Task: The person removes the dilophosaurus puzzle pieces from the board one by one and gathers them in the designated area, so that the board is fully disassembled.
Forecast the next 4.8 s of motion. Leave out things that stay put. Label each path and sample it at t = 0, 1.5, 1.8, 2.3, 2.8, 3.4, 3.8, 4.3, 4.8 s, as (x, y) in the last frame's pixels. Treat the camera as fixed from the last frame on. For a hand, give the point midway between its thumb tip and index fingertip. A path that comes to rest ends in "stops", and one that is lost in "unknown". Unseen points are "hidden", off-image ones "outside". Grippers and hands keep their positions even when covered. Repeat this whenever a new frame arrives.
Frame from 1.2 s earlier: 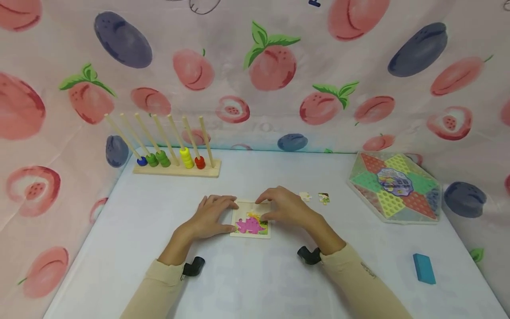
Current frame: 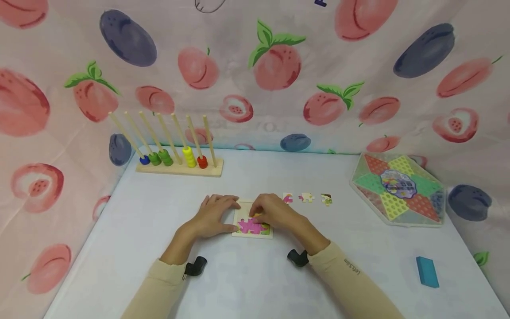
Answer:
pink and yellow puzzle piece: (254, 218) (254, 215) (258, 211) (284, 201) (305, 210) (308, 215) stops
right hand: (252, 219) (252, 219) (256, 211) (284, 197) (307, 209) (309, 215) (309, 215) (309, 215) (306, 207)

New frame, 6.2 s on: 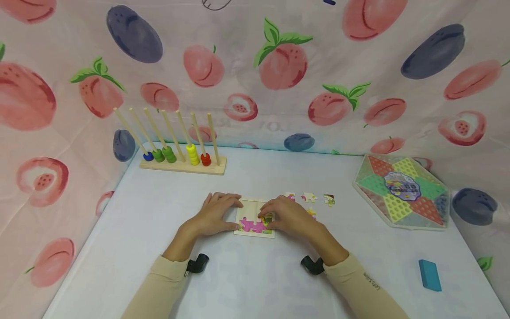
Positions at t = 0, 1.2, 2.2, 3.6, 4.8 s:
yellow and green puzzle piece: (267, 218) (267, 216) (286, 206) (331, 217) (330, 217)
right hand: (263, 223) (262, 222) (280, 210) (331, 219) (331, 220)

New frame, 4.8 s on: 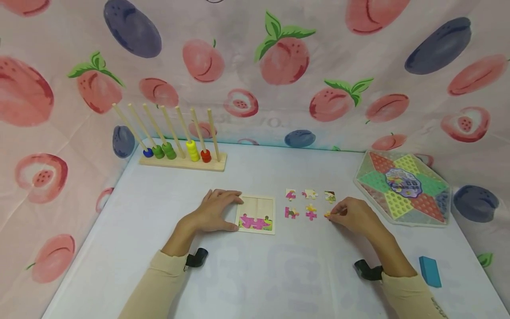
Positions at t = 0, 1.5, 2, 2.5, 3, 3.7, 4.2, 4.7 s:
pink puzzle corner piece with green edge: (246, 222) (246, 222) (246, 222) (246, 223) (247, 222) (251, 219) (289, 212) (293, 232)
right hand: (332, 217) (248, 220) (247, 220) (247, 220) (247, 221) (254, 217) (289, 214) (293, 233)

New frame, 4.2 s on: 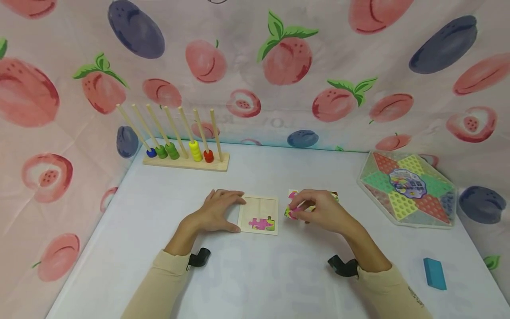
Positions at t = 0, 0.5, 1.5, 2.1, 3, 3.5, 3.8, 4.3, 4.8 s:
pink puzzle corner piece with green edge: (292, 213) (296, 232) (293, 235) stops
right hand: (291, 214) (295, 234) (292, 236) (292, 238) (262, 218) (257, 223) stops

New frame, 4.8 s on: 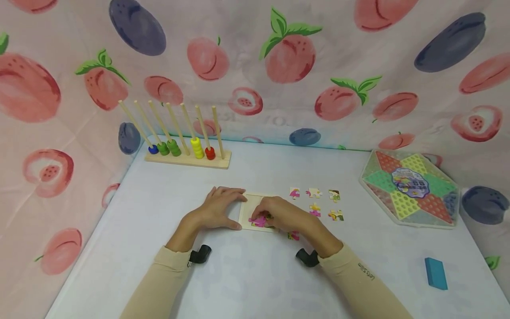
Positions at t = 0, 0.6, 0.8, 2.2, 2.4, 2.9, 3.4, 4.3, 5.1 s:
mostly pink puzzle piece: (260, 222) (260, 220) (270, 214) (317, 233) stops
right hand: (258, 223) (260, 222) (271, 215) (316, 236) (315, 235) (315, 237) (316, 237) (305, 225) (271, 226)

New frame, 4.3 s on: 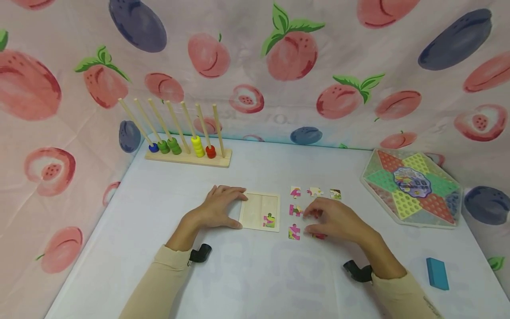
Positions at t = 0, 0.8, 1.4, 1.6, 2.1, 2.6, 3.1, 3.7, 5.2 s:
green and pink puzzle corner piece: (269, 221) (269, 221) (271, 221) (272, 221) (271, 220) (272, 220) (272, 219) (272, 220) (333, 213)
right hand: (306, 225) (272, 225) (269, 228) (269, 227) (269, 225) (270, 223) (269, 221) (269, 223) (329, 214)

